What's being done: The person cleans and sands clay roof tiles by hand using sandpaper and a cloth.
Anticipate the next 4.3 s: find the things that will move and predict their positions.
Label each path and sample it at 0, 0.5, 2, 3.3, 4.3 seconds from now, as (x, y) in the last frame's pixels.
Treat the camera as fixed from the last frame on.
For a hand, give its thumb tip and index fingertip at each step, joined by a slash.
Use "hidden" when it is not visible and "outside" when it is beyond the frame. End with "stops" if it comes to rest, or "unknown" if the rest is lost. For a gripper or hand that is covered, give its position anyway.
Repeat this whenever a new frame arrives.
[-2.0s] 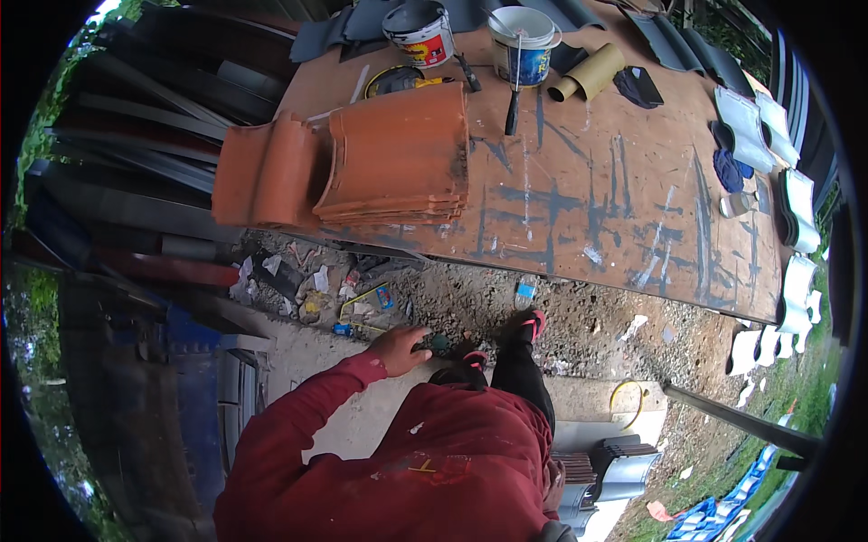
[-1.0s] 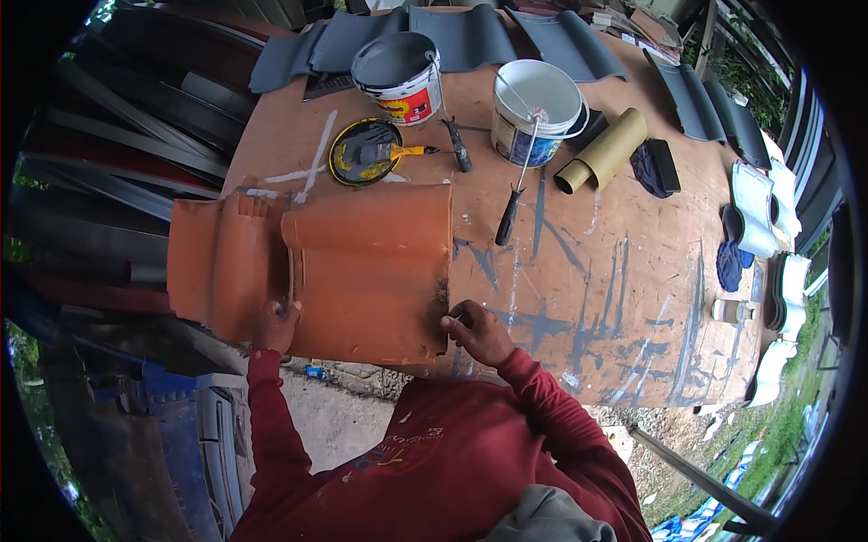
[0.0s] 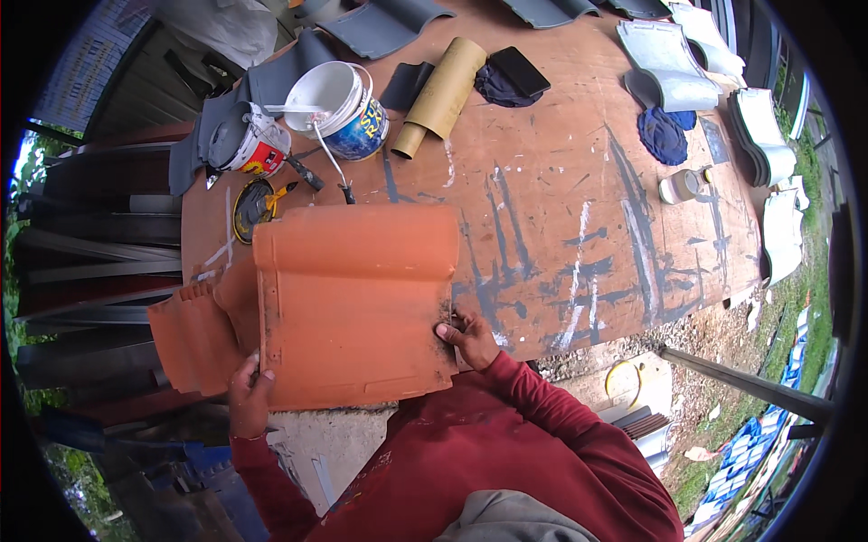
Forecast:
terracotta roof tile: (355, 305) (517, 253) (270, 315) (538, 252) (529, 264)
left hand: (266, 371)/(269, 351) (417, 289)/(420, 267) (236, 366)/(245, 370) (455, 277)/(452, 284) (432, 159)/(423, 146)
right hand: (438, 327)/(434, 306) (578, 289)/(575, 272) (332, 311)/(334, 306) (592, 294)/(588, 298) (551, 187)/(553, 181)

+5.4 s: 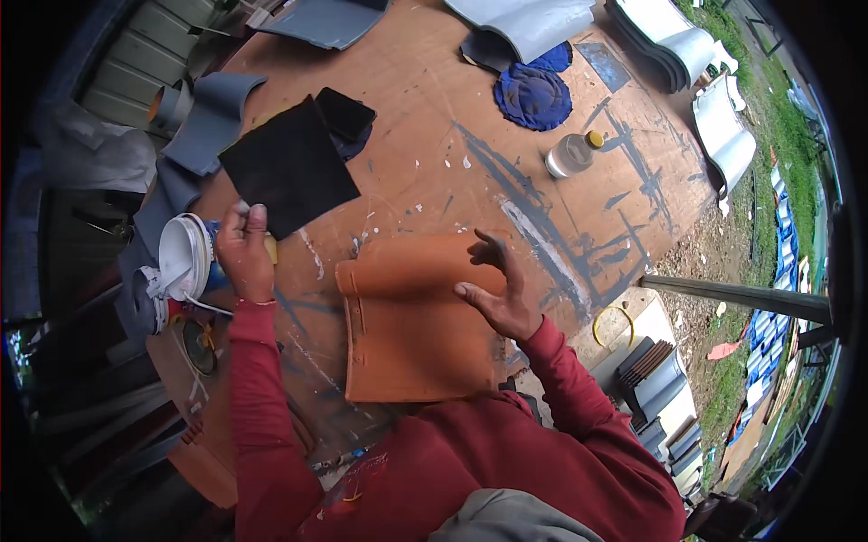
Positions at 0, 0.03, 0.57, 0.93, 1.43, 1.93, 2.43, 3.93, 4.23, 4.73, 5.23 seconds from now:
terracotta roof tile: (420, 322) (420, 322) (420, 322) (421, 316) (423, 315) hidden hidden (427, 294) stops
dark sandpaper sheet: (289, 168) (336, 188) (538, 317) (495, 326) (505, 344) (505, 324) (505, 321) (490, 307) (498, 336) (505, 305) (506, 322)
left hand: (252, 207)/(246, 211) (303, 222)/(298, 225) (492, 330)/(490, 316) (448, 331)/(444, 297) (448, 329)/(448, 296) unknown
right hand: (462, 288)/(482, 239) (456, 293)/(484, 229) (522, 355)/(530, 319) (497, 359)/(488, 329) (499, 377)/(497, 345) (509, 367)/(506, 334) (501, 361)/(494, 328) (479, 351)/(480, 317) (486, 381)/(488, 346) (488, 351)/(494, 318) (492, 367)/(494, 336)

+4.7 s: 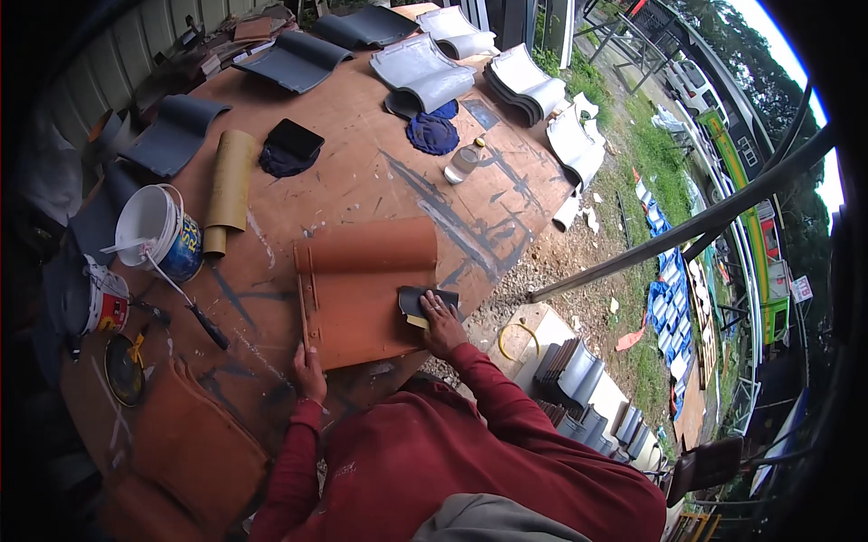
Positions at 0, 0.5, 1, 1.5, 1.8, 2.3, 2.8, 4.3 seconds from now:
terracotta roof tile: (368, 290) (366, 289) (364, 293) (364, 289) (359, 293) (323, 257) (311, 260) (298, 247)
dark sandpaper sheet: (426, 305) (430, 319) (426, 319) (479, 251) (492, 240) stops
blue cloth rag: (431, 134) (431, 134) (431, 134) (431, 134) (431, 134) (431, 134) (431, 134) (280, 271)
left hand: (312, 346)/(308, 342) (310, 346)/(307, 341) (307, 350)/(308, 345) (313, 349)/(311, 342) (309, 351)/(299, 345) (307, 328)/(271, 312) (288, 348)/(237, 334) (241, 278)/(235, 270)
right hand: (425, 329)/(424, 297) (433, 339)/(428, 310) (431, 344)/(423, 314) (478, 262)/(481, 258) (408, 233)/(411, 212) (366, 160)/(341, 186) (377, 138)/(389, 115) (283, 302)/(263, 278)

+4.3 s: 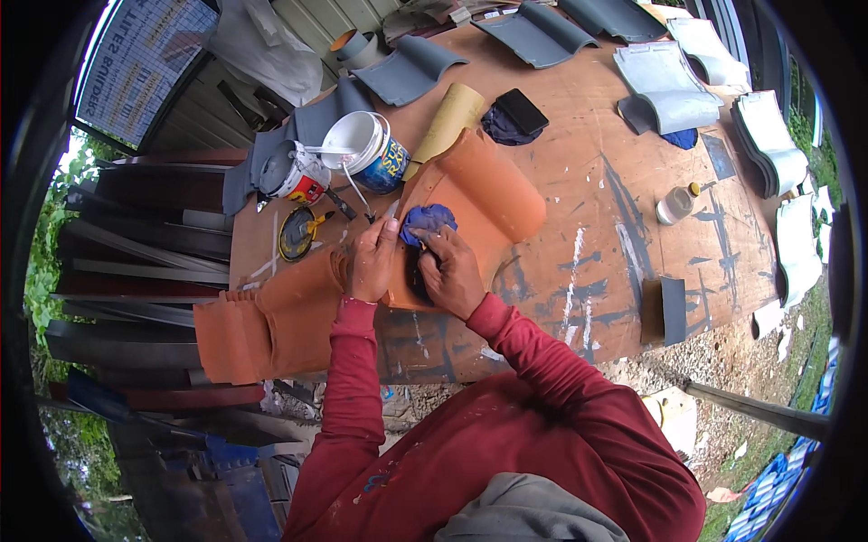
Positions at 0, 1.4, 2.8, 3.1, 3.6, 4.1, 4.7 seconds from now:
terracotta roof tile: (461, 214) (476, 230) (447, 218) (444, 220) (467, 222) (460, 232) (457, 227)
blue cloth rag: (427, 226) (496, 220) (425, 215) (399, 219) (516, 223) (544, 182) (528, 214)
left hand: (395, 216)/(401, 207) (444, 233)/(434, 213) (362, 205)/(368, 231) (362, 214)/(376, 240) (412, 217)/(401, 211) (401, 239)/(386, 230) (403, 220)/(394, 216)
right hand: (426, 251)/(416, 225) (491, 227)/(489, 197) (412, 246)/(415, 213) (407, 257)/(386, 240) (505, 245)/(504, 220) (540, 193)/(537, 183) (512, 235)/(517, 218)

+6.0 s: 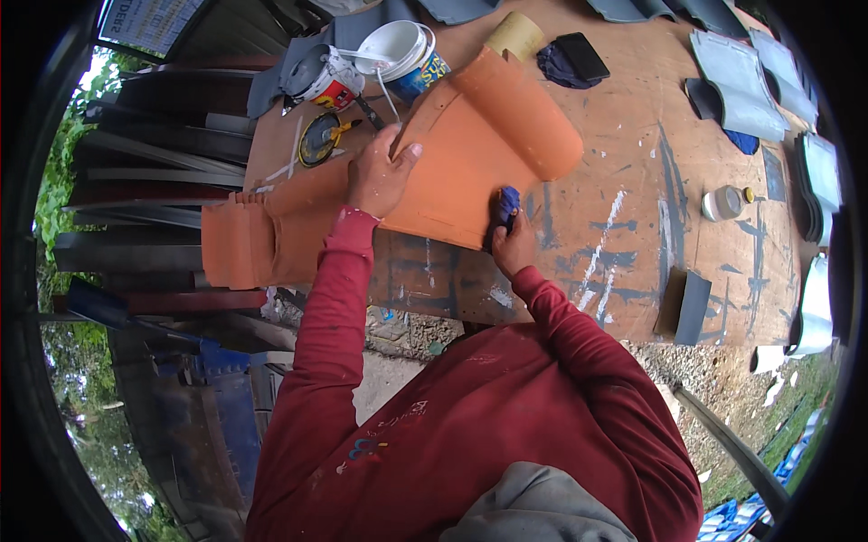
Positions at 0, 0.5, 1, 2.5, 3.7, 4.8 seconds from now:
terracotta roof tile: (477, 152) (436, 183) (471, 207) (513, 291) stops
terracotta roof tile: (305, 224) (305, 224) (305, 224) (306, 232) (516, 171) (616, 193)
blue cloth rag: (507, 207) (619, 134) (650, 189) (362, 193) (604, 224) (580, 145)
left hand: (415, 148)/(400, 131) (398, 199)/(377, 167) (385, 232)/(376, 236) (276, 276)/(278, 288) (432, 200)/(394, 168) (523, 201)/(522, 167)
right hand: (500, 227)/(510, 203) (623, 150)/(621, 137) (633, 193)/(638, 175) (348, 183)/(367, 173) (620, 217)/(617, 213) (572, 177)/(595, 143)

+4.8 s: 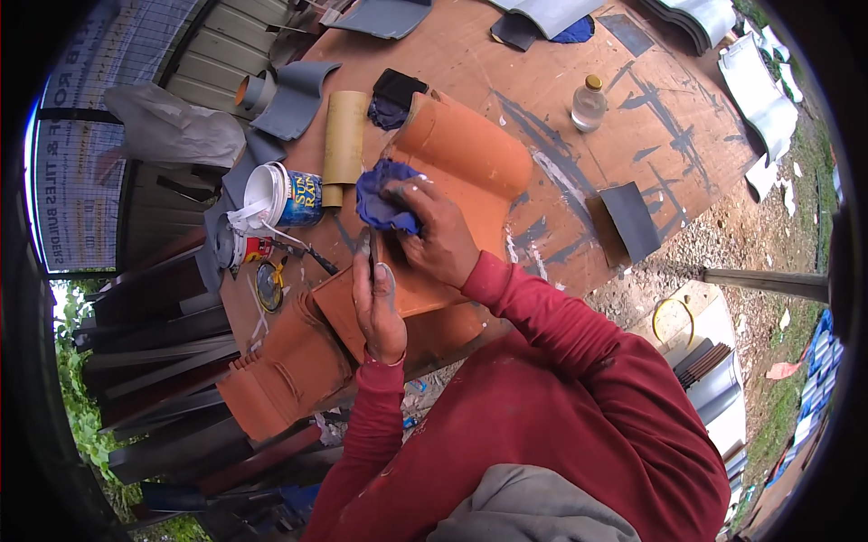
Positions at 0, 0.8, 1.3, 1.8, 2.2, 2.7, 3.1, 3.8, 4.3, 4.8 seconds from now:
terracotta roof tile: (450, 203) (461, 199) (466, 207) (446, 214) (448, 245) (421, 219) (468, 230) (392, 257) (426, 221) (444, 195)
blue cloth rag: (388, 196) (484, 219) (507, 206) (491, 254) (425, 168) (593, 145) (621, 151) (446, 163) (380, 85) (489, 234)
left hand: (377, 270)/(373, 238) (394, 247)/(374, 216) (387, 229)/(375, 203) (379, 210)/(350, 193) (395, 250)/(356, 223) (537, 281)/(478, 216) (563, 238)/(561, 215) (365, 227)/(351, 203) (399, 192)/(404, 173) (394, 200)/(407, 209)
right hand: (404, 223)/(395, 187) (487, 248)/(480, 214) (504, 223)/(502, 192) (501, 266)/(490, 235) (436, 184)/(423, 149) (576, 191)/(572, 167) (590, 165)/(593, 160) (494, 178)/(449, 154) (426, 87)/(424, 77) (494, 250)/(481, 234)

